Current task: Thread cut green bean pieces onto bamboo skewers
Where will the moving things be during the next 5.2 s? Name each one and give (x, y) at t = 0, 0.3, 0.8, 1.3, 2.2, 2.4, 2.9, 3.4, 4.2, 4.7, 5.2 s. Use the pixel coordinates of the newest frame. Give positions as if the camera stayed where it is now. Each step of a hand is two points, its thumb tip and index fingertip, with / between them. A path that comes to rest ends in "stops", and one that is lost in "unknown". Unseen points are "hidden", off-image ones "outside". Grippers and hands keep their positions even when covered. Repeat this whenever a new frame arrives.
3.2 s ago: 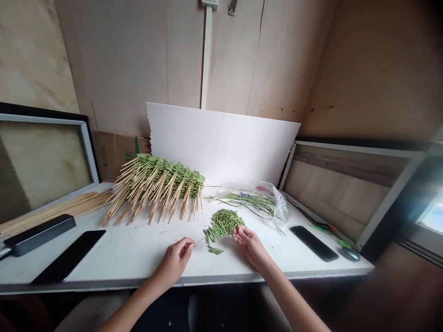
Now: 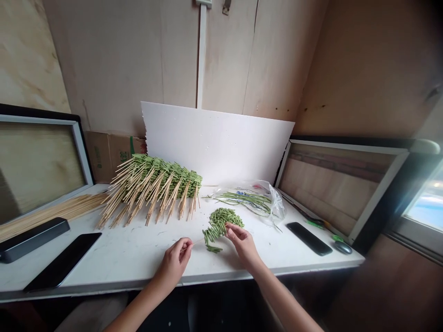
cut green bean piece: (216, 248) (216, 247) (228, 230) (234, 227) (230, 228) (230, 228) (231, 230) (233, 229) (230, 228) (227, 230) hidden
right hand: (228, 230)/(225, 225) (217, 246)/(217, 247) (229, 230)/(227, 229) (237, 224)/(232, 227) (235, 226)/(232, 226) (235, 226)/(232, 226) (234, 228)/(233, 228) (237, 226)/(233, 227) (232, 227)/(230, 229) (228, 230)/(225, 229) (235, 227)/(233, 224)

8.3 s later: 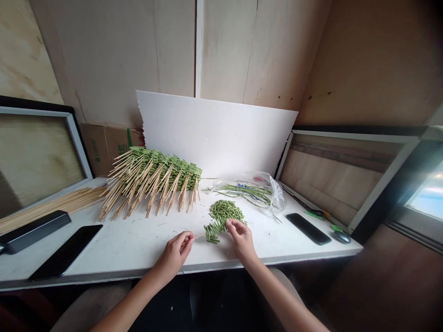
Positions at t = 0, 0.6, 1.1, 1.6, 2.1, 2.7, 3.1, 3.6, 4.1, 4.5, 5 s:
bamboo skewer with green bean pieces: (213, 230) (215, 231) (212, 226) (202, 218) (202, 217) (205, 224) stops
cut green bean piece: hidden hidden (214, 237) (212, 236) (220, 226) (229, 222) (225, 221) stops
left hand: (192, 239)/(193, 241) (193, 241)/(194, 242) (188, 237)/(189, 237) (178, 230)/(182, 230) (179, 231)/(181, 231) (180, 234)/(184, 234) (181, 234)/(184, 234) (181, 235)/(185, 235) stops
right hand: (228, 221)/(226, 224) (242, 212)/(230, 218) (242, 212)/(229, 216) (214, 237)/(212, 237) (223, 227)/(218, 226) (231, 220)/(227, 219) (229, 221)/(226, 218) (229, 220)/(226, 220) (229, 221)/(226, 220) (228, 220)/(223, 220) (225, 221)/(222, 222)

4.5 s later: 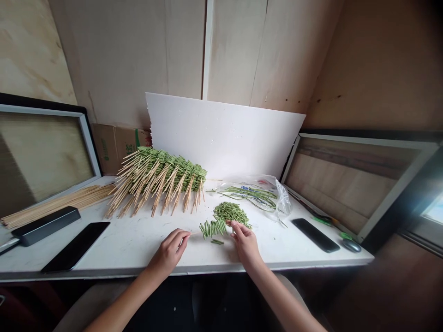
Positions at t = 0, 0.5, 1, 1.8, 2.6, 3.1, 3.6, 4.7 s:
bamboo skewer with green bean pieces: (211, 229) (211, 229) (211, 230) (207, 219) (209, 222) (211, 227) stops
cut green bean piece: (218, 241) (218, 241) (218, 241) (218, 239) (234, 221) (235, 222) (232, 225) (230, 225)
right hand: (233, 223)/(228, 223) (230, 224)/(227, 225) (229, 225)/(226, 226) (218, 240)/(217, 239) (234, 222)/(231, 220) (236, 222)/(233, 220) (235, 222)/(232, 222) (233, 223)/(229, 224)

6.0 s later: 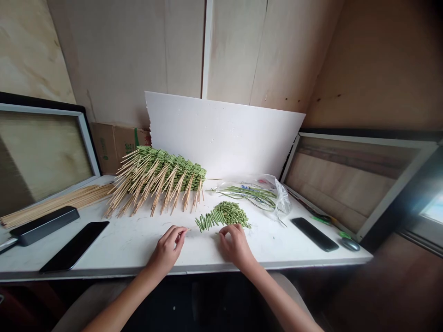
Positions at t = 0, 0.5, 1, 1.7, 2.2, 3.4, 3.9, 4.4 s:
bamboo skewer with green bean pieces: (208, 220) (211, 225) (211, 227) (212, 228) (217, 225) (149, 147) (153, 150) (152, 151)
cut green bean piece: (219, 233) (232, 221) (231, 223) (230, 224) hidden hidden hidden hidden
left hand: (184, 234)/(188, 232) (185, 236)/(190, 234) (186, 237)/(191, 235) (185, 238)/(192, 236) (188, 239)/(194, 238) (149, 158)/(146, 159) (158, 154)/(152, 156) (154, 157)/(150, 158)
right hand: (221, 233)/(219, 235) (236, 220)/(233, 219) (234, 221)/(231, 221) (230, 223)/(229, 222) (236, 219)/(233, 219) (232, 225)/(228, 227) stops

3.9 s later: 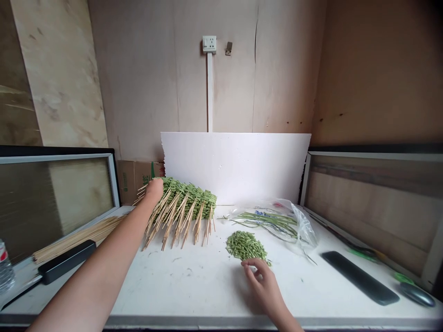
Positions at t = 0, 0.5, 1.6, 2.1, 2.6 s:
left hand: (170, 185)/(164, 187) (165, 188)/(162, 189) (103, 249)/(96, 256) unknown

